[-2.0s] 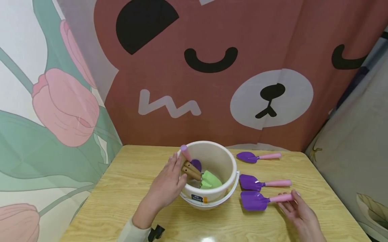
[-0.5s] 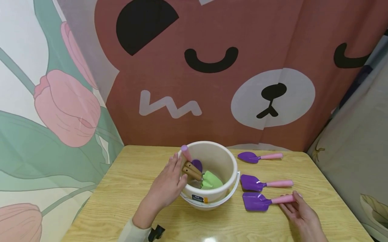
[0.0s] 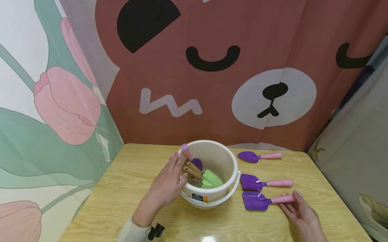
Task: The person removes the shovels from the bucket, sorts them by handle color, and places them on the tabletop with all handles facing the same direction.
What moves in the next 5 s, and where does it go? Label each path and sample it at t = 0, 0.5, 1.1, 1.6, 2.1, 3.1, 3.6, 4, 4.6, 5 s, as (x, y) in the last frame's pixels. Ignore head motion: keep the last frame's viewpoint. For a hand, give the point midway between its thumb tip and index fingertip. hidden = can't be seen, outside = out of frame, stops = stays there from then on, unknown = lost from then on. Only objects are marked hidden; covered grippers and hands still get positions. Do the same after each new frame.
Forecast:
right hand: (295, 191) (299, 192) (310, 190) unknown

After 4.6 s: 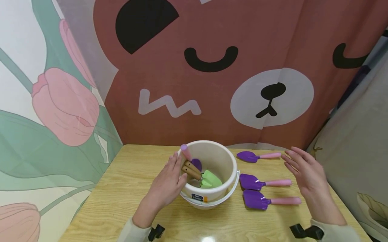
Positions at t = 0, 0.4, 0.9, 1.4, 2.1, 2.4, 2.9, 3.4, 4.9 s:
right hand: (292, 149) (277, 145) (258, 139) (247, 136) (232, 131) (226, 128) (216, 127) (206, 127) (187, 138)

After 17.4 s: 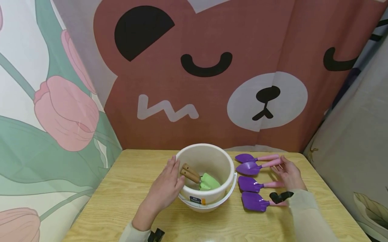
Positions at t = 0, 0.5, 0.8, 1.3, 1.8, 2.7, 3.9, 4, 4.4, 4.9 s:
right hand: (283, 155) (281, 157) (280, 158) (286, 160) (289, 162) (287, 148) (265, 134) (263, 134) (254, 132) (243, 131)

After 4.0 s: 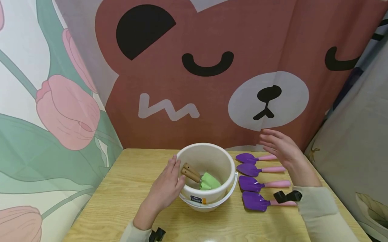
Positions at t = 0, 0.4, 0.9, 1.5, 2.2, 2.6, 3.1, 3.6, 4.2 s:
right hand: (264, 133) (255, 131) (244, 130) (235, 131) (222, 135) (215, 138) (208, 141) (202, 148) (198, 151)

